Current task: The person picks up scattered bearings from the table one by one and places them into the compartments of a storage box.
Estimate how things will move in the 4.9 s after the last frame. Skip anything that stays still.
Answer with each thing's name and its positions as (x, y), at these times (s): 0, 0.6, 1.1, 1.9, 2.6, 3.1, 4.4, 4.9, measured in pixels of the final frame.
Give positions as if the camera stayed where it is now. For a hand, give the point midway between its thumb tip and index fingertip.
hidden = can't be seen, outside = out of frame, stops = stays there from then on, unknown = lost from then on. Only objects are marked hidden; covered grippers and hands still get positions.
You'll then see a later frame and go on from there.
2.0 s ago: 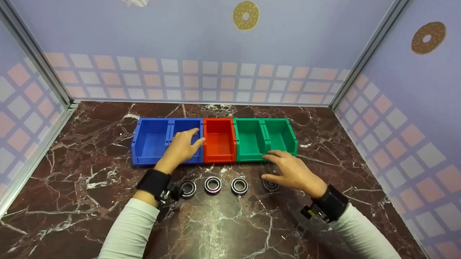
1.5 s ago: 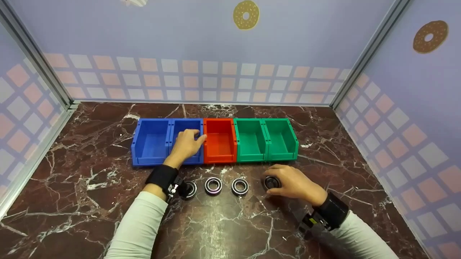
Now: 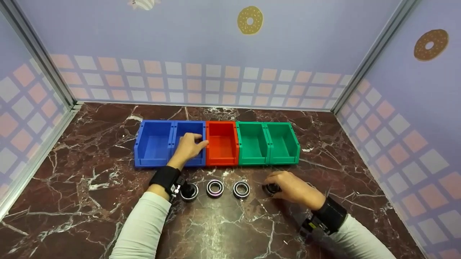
black and steel ball bearing: (273, 187) (273, 187) (274, 181) (276, 166) (280, 149) (281, 139) (284, 134) (282, 135)
right hand: (265, 189) (267, 186) (269, 181) (270, 166) (272, 149) (273, 141) (276, 135) (275, 136)

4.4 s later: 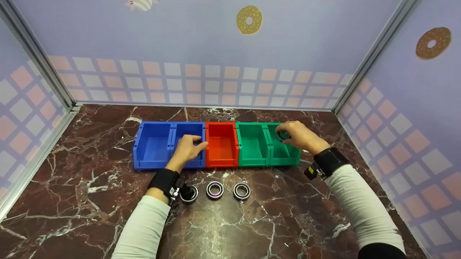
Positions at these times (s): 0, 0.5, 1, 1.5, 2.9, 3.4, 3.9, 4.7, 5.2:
black and steel ball bearing: (285, 135) (282, 135) (280, 137) (279, 138) (278, 143) stops
right hand: (276, 135) (275, 136) (273, 137) (271, 138) (272, 143) stops

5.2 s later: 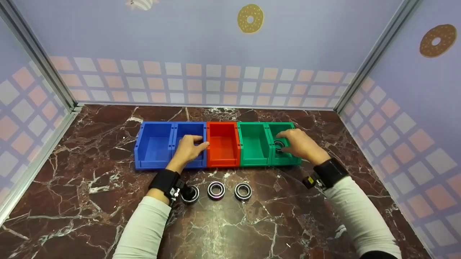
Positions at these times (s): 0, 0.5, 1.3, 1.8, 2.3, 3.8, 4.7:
right hand: (275, 142) (268, 153) (246, 190) (241, 195) stops

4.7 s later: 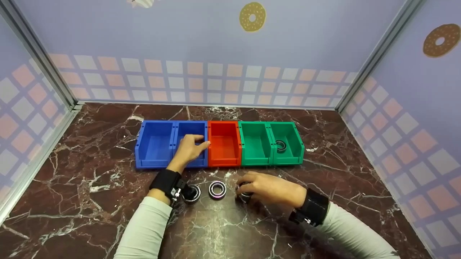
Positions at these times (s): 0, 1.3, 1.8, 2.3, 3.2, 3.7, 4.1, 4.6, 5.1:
black and steel ball bearing: (245, 191) (247, 176) (247, 169) (248, 160) (251, 144) (252, 138) stops
right hand: (242, 193) (241, 176) (242, 171) (242, 164) (245, 145) (247, 139) stops

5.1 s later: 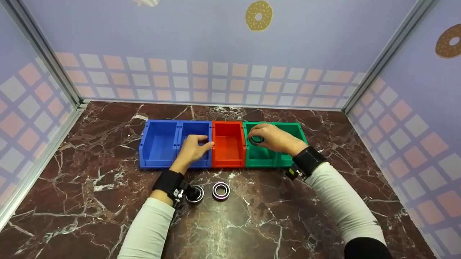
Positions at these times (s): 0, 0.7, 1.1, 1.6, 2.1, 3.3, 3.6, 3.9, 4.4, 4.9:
black and steel ball bearing: (257, 138) (258, 139) (258, 141) (257, 143) (256, 145) stops
right hand: (250, 140) (251, 139) (251, 141) (250, 144) (250, 145) (253, 147) (253, 147) (253, 147) (252, 141) (265, 135)

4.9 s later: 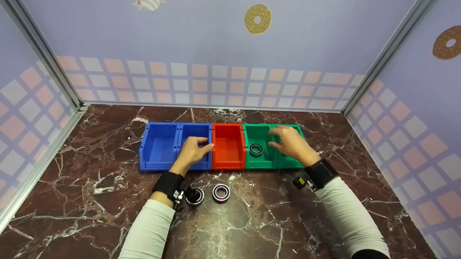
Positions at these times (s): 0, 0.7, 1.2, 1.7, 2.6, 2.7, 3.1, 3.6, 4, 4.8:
left hand: (208, 139) (208, 139) (208, 138) (213, 143) (229, 191) (228, 192) (224, 198) (221, 197) stops

